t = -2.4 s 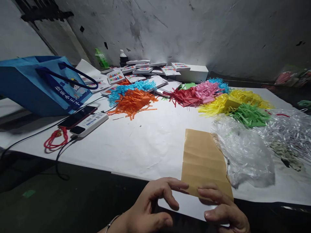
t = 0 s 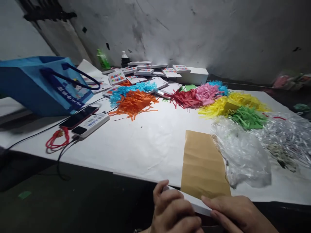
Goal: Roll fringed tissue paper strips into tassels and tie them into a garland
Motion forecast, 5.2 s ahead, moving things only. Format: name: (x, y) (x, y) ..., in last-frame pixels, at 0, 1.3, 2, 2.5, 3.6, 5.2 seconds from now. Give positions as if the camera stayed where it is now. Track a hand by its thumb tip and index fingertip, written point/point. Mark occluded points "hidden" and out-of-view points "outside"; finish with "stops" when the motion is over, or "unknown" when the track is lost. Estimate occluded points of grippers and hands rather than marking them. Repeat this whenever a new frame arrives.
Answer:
white garland packet with colorful print: (192, 204) (201, 214) (156, 172) (152, 191) (145, 182) (169, 202)
glossy brown paper sheet: (204, 164) (204, 164) (204, 164) (204, 164) (201, 181) (196, 173)
left hand: (197, 218)/(197, 215) (178, 196)/(190, 194) (151, 146)/(154, 149) (135, 157)/(139, 165) (190, 195)/(197, 191) (184, 170)/(188, 166)
right hand: (210, 216)/(199, 216) (222, 217)/(215, 198) (132, 198)/(148, 156) (196, 187)/(189, 170) (214, 195)/(211, 188) (214, 190)/(215, 179)

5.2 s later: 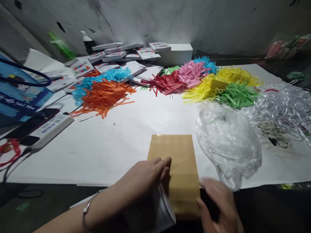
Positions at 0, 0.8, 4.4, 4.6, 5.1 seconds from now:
white garland packet with colorful print: (143, 212) outside hidden hidden hidden
glossy brown paper sheet: (176, 172) (161, 114) stops
bunch of green fringed tissue: (237, 95) (237, 95) (251, 82) (241, 85) (246, 67)
left hand: (164, 169)/(170, 162) (132, 209)/(145, 197) (238, 93)/(237, 98) (244, 103)/(243, 99) (260, 43)/(254, 46)
right hand: (196, 189)/(196, 179) (153, 226)/(162, 228) (269, 122)/(267, 130) (276, 124)/(273, 124) (285, 123)/(275, 127)

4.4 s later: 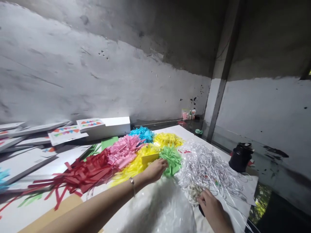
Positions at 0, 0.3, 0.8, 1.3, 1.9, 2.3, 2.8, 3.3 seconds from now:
bunch of green fringed tissue: (171, 159) (169, 158) (165, 148) outside hidden hidden outside outside
left hand: (167, 170)/(169, 173) (179, 171)/(177, 167) (167, 131)/(166, 131) (122, 197)/(112, 201) unknown
right hand: (196, 193)/(200, 200) (200, 194)/(200, 192) (203, 192)/(201, 199) (199, 206)/(196, 209) outside unknown

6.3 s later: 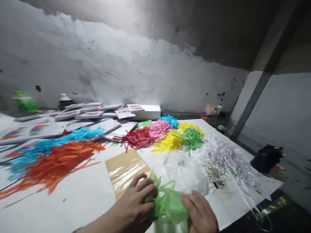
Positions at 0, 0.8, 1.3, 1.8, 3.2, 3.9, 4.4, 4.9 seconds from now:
single green fringed tissue sheet: (169, 205) outside outside (154, 229) outside outside outside outside
left hand: (152, 217)/(152, 224) (78, 224)/(102, 220) outside outside outside outside outside/(117, 224) outside
right hand: (190, 209)/(176, 198) outside (162, 231)/(151, 221) outside outside (135, 223)/outside outside outside

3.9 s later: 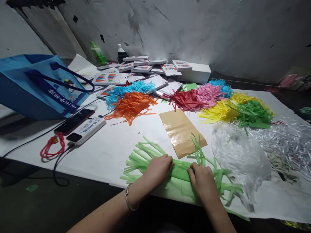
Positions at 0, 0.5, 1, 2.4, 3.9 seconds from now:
left hand: (172, 164)/(170, 168) (174, 166)/(177, 160) (170, 171)/(169, 174) (171, 170)/(170, 172) (182, 171)/(176, 177)
right hand: (191, 166)/(190, 171) (188, 175)/(183, 175) (192, 175)/(189, 177) (193, 174)/(191, 176) (189, 178)/(183, 181)

